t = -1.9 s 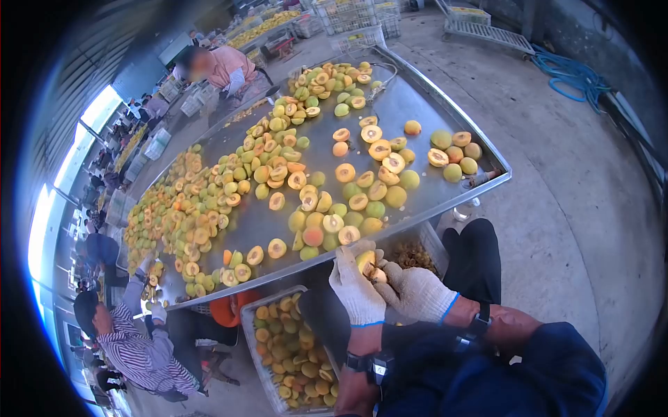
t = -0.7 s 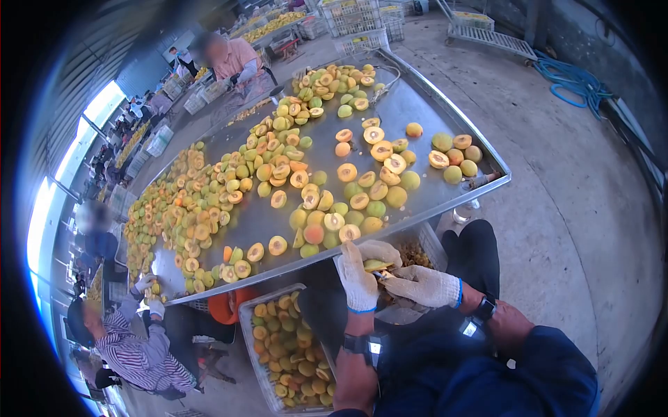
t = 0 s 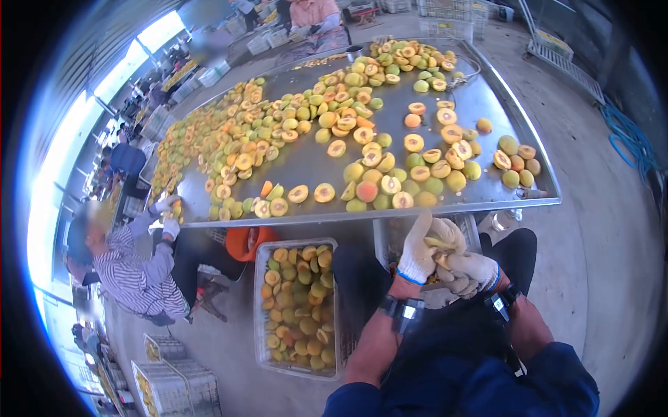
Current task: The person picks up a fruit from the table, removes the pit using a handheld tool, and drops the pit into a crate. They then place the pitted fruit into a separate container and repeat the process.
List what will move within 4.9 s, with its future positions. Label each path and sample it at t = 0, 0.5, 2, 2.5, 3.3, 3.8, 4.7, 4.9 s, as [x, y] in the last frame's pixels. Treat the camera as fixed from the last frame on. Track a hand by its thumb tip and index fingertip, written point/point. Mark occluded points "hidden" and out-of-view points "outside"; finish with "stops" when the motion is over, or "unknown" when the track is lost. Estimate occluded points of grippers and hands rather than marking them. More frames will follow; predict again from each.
metal pitting tool: [440, 259] [440, 249] [443, 236] [455, 226] [449, 243] [438, 253] stops
yellow peach half: [437, 243] [308, 252] hidden hidden hidden hidden hidden hidden
red-blushed peach half: [366, 191] [366, 191] [388, 204] [427, 234] [422, 246] [425, 246] [437, 241] [440, 243]
left hand: [421, 211]/[442, 240] [292, 239]/[302, 236] [375, 192]/[389, 185] [410, 232]/[424, 209] [407, 233]/[419, 224] [410, 231]/[424, 225] [417, 217]/[436, 225] [420, 217]/[442, 231]
right hand: [443, 260]/[452, 280] [442, 256]/[448, 257] [451, 238]/[440, 255] [447, 235]/[450, 227] [445, 251]/[444, 252] [436, 260]/[439, 261] [440, 257]/[433, 276] [439, 260]/[436, 285]

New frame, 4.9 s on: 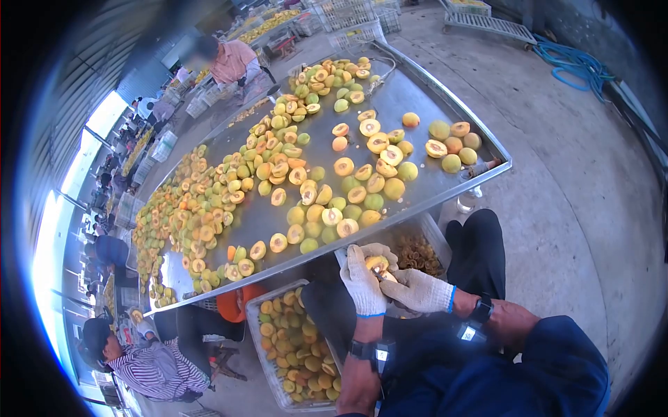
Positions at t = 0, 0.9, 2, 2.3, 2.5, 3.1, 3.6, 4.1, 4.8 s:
metal pitting tool: [385, 275] [384, 254] [404, 256] [386, 245] [378, 234] [372, 263] [364, 271] [367, 276] [371, 285]
red-blushed peach half: [376, 265] [304, 275] hidden hidden hidden hidden hidden hidden hidden
yellow peach half: [295, 234] [295, 234] [299, 229] [304, 234] [335, 253] [353, 262] [352, 267] [355, 266] [363, 273]
left hand: [347, 248]/[376, 252] [277, 268]/[300, 260] [303, 227]/[290, 228] [304, 227]/[301, 226] [324, 244]/[335, 235] [327, 264]/[345, 246] [326, 262]/[348, 249] [326, 255]/[353, 251] [345, 247]/[377, 266]
right hand: [381, 280]/[390, 302] [390, 261]/[399, 283] [400, 262]/[408, 274] [384, 259]/[385, 256] [376, 248]/[375, 240] [374, 272]/[382, 268] [364, 274]/[372, 269] [367, 283]/[372, 280] [370, 288]/[385, 305]

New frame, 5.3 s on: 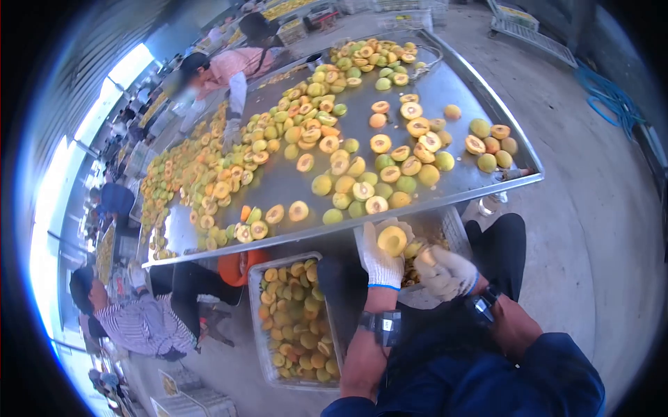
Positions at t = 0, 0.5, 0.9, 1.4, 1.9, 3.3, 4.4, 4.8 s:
metal pitting tool: [423, 254] [439, 232] [434, 234] [430, 233] [436, 232] [390, 246] [387, 251] [389, 252]
yellow peach half: [391, 241] [277, 314] hidden hidden hidden hidden hidden hidden
yellow peach half: [274, 214] [274, 214] [274, 214] [274, 214] [275, 212] [364, 242] [379, 240] [383, 239]
left hand: [364, 224]/[391, 221] [258, 309]/[269, 303] [302, 301]/[297, 297] [274, 267]/[272, 265] [276, 210]/[266, 217] [327, 233]/[355, 217] [344, 225]/[374, 222] [351, 222]/[382, 223]
right hand: [433, 243]/[428, 264] [441, 226]/[442, 244] [434, 231]/[434, 248] [430, 230]/[431, 247] [434, 232]/[435, 248] [391, 260]/[399, 257] [387, 259]/[392, 257] [390, 262]/[389, 259]

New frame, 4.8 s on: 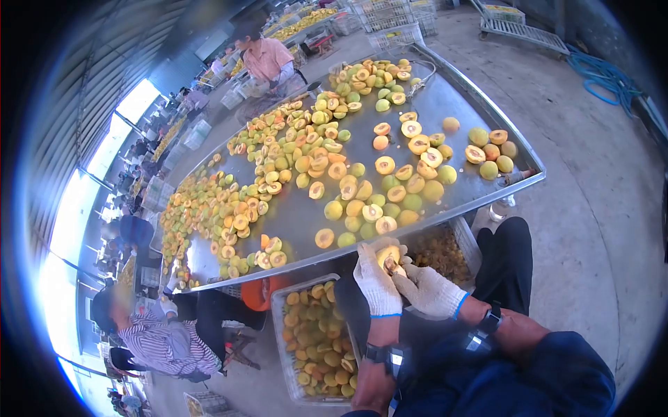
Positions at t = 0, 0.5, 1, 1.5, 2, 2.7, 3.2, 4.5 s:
metal pitting tool: [397, 269] [402, 262] [405, 275] [420, 258] [440, 241] [439, 241] [401, 262] [409, 275]
yellow peach half: [388, 257] [397, 254] [407, 265] [394, 249] [295, 319] hidden hidden hidden
yellow peach half: [325, 238] [325, 238] [325, 238] [325, 238] [325, 238] [330, 232] [364, 259] [398, 262]
left hand: [358, 245]/[387, 242] [359, 240]/[393, 233] [376, 234]/[414, 257] [361, 235]/[388, 232] [274, 315]/[280, 311] [337, 231]/[323, 229] [346, 250]/[363, 239] [375, 240]/[403, 252]
right hand: [397, 277]/[398, 275] [405, 267]/[408, 291] [409, 279]/[419, 299] [427, 256]/[425, 275] [443, 239]/[441, 256] [439, 245]/[438, 263] [404, 270]/[407, 283] [407, 281]/[414, 297]

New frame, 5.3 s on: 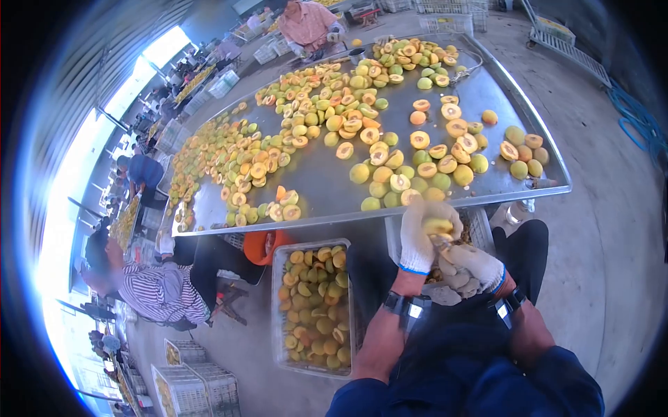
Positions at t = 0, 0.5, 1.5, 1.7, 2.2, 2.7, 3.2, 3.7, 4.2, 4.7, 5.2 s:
metal pitting tool: [443, 246] [464, 226] [437, 235] [439, 231] [437, 231] [433, 232] [445, 232] [435, 232] [421, 232] [432, 227] [426, 232]
yellow peach half: [438, 227] [299, 273] hidden hidden hidden hidden hidden hidden hidden hidden hidden
green-skinned peach half: [371, 204] [371, 204] [371, 204] [371, 204] [371, 204] [371, 204] [366, 192] [399, 220] [410, 225] stops
left hand: [412, 197]/[439, 218] [310, 272]/[294, 263] [290, 259]/[285, 255] [286, 259]/[280, 254] [292, 266]/[293, 264] [343, 198]/[339, 195] [368, 190]/[364, 187] [382, 208]/[404, 205] [385, 211]/[409, 208] [405, 219]/[413, 209] [399, 225]/[407, 208]
right hand: [447, 249]/[454, 271] [466, 233]/[465, 251] [436, 243]/[439, 257] [437, 237]/[439, 253] [435, 236]/[438, 252] [431, 241]/[435, 252] [452, 237]/[449, 253] [435, 238]/[435, 254] [420, 238]/[427, 240] [431, 232]/[433, 240] [426, 240]/[430, 245]

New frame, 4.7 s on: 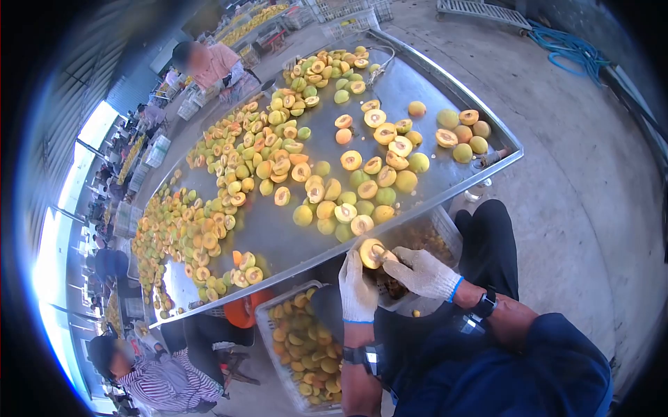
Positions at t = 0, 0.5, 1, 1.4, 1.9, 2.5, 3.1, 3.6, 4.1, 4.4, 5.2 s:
metal pitting tool: [387, 256] [383, 263] [380, 266] [382, 269] [386, 277] [390, 280] [391, 272] [399, 262] [407, 259] [413, 256] [407, 262]
green-skinned peach half: [373, 253] [367, 260] [368, 264] [369, 265] [374, 268] [379, 275] [388, 263] [389, 253] [285, 304] [274, 335] hidden
left hand: [359, 255]/[364, 240] [353, 269]/[355, 247] [345, 254]/[360, 246] [337, 255]/[361, 249] [339, 246]/[375, 257] [346, 254]/[386, 268] [362, 243]/[397, 252] [364, 240]/[387, 244] [267, 302]/[277, 293] [272, 331]/[273, 330] [260, 320]/[259, 318]
right hand: [387, 265]/[393, 268] [385, 273]/[393, 273] [381, 274]/[389, 270] [382, 277]/[389, 275] [386, 286]/[388, 290] [390, 290]/[394, 306] [395, 274]/[412, 294] [398, 269]/[401, 275] [408, 266]/[417, 277] [416, 268]/[422, 273] [409, 264]/[417, 275]

